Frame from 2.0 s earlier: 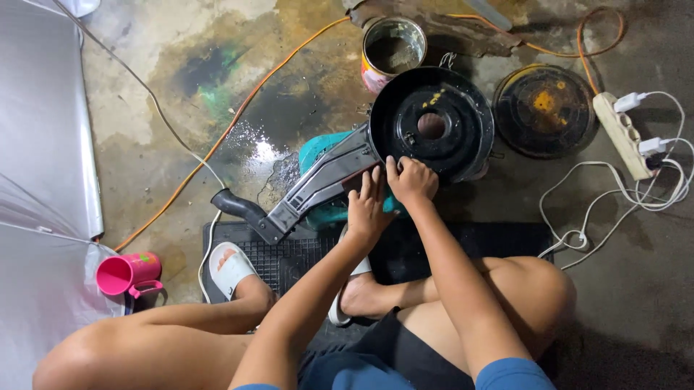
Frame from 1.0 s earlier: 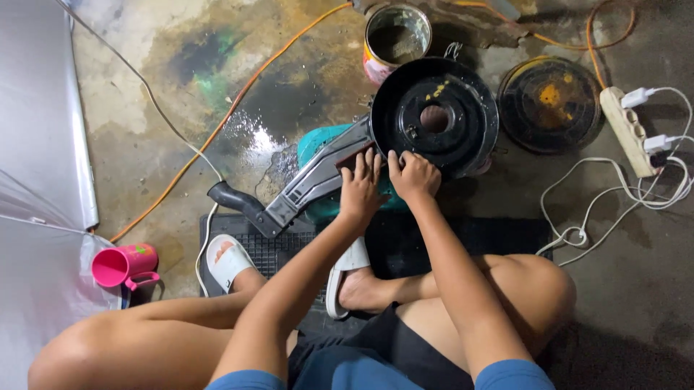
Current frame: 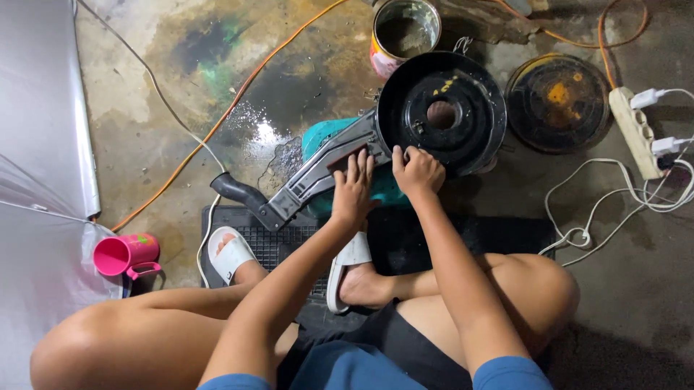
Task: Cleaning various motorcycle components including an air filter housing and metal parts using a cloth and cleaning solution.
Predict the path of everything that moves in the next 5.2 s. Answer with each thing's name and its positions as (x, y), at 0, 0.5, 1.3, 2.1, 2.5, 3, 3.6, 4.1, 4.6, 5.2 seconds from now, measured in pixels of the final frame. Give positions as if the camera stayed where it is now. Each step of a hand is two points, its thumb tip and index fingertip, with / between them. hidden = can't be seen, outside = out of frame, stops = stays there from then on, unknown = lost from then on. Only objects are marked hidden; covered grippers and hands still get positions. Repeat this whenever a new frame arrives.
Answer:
left hand: (377, 202)/(371, 156) (389, 195)/(381, 149) (396, 200)/(387, 153) (390, 192)/(378, 147) (389, 196)/(381, 149) (388, 203)/(382, 153) (382, 201)/(378, 150) (385, 203)/(378, 151) (384, 207)/(384, 156) (383, 190)/(383, 150)

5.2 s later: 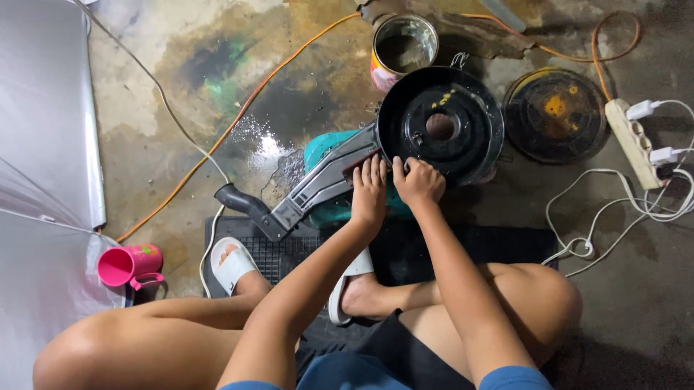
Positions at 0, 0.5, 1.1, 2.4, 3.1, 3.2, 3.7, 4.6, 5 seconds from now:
left hand: (384, 198)/(383, 159) (384, 187)/(381, 159) (390, 209)/(376, 158) (399, 211)/(382, 160) (396, 212)/(382, 162) (397, 213)/(383, 163) (396, 211)/(383, 162) (398, 216)/(382, 167) (393, 209)/(377, 161)

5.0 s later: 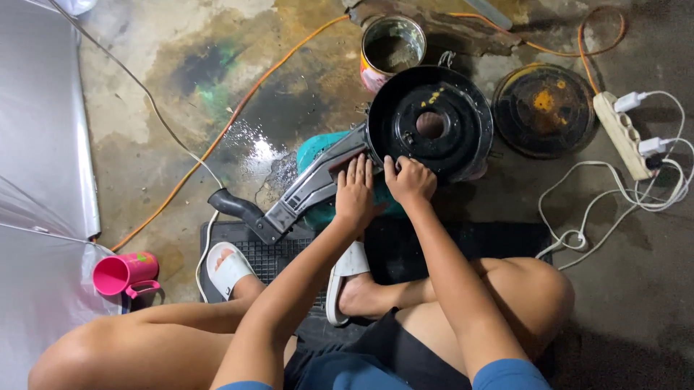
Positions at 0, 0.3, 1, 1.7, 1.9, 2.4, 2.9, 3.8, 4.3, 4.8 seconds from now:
reddish-brown abrasive pad: (343, 166) (349, 167) (346, 166) (343, 163) (340, 166) (342, 163) (345, 165) (340, 165) (333, 171) (307, 187)
left hand: (386, 206)/(368, 159) (392, 213)/(373, 164) (390, 208)/(370, 160) (386, 204)/(368, 157) (385, 204)/(366, 157) (388, 201)/(368, 157) (390, 207)/(370, 160) (386, 203)/(366, 157) (368, 216)/(357, 166) (346, 230)/(328, 180)

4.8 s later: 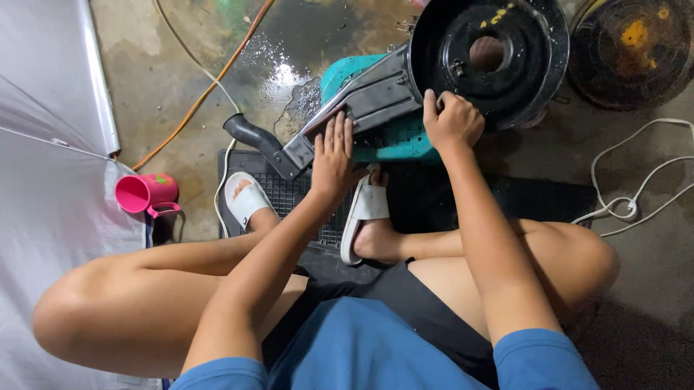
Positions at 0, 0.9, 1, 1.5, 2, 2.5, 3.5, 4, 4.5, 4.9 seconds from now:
reddish-brown abrasive pad: (325, 125) (370, 103) (354, 110) (382, 100) (366, 104) (374, 103) (381, 109) (392, 106) (399, 105) (379, 113)
left hand: (364, 175)/(348, 118) (402, 154)/(398, 98) (386, 159)/(383, 103) (422, 147)/(408, 92) (400, 152)/(395, 100) (395, 154)/(396, 102) (395, 158)/(393, 110) (403, 155)/(401, 107) (414, 155)/(408, 106) (392, 162)/(387, 113)

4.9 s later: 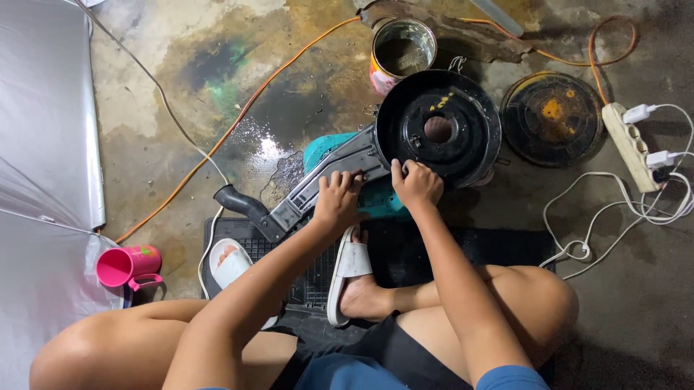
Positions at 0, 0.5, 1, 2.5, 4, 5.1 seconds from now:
reddish-brown abrasive pad: (350, 177) (367, 172) (368, 170) (349, 180) (357, 175) (349, 181)
left hand: (366, 219)/(358, 176) (371, 217)/(363, 174) (387, 208)/(375, 169) (366, 212)/(359, 179) (373, 213)/(369, 174) (364, 217)/(359, 180)

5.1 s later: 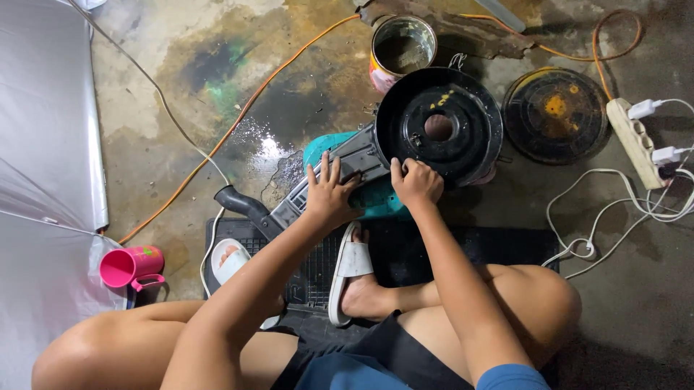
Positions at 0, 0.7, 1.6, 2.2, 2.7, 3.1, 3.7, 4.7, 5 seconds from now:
reddish-brown abrasive pad: (348, 179) (354, 174) (366, 169) (364, 169) (347, 177) (346, 176) (352, 173) (369, 167) (351, 173)
left hand: (364, 214)/(358, 177) (370, 212)/(365, 173) (378, 206)/(377, 169) (377, 205)/(375, 168) (362, 212)/(361, 174) (360, 212)/(360, 175) (367, 209)/(363, 170) (380, 201)/(379, 164) (360, 207)/(362, 172)

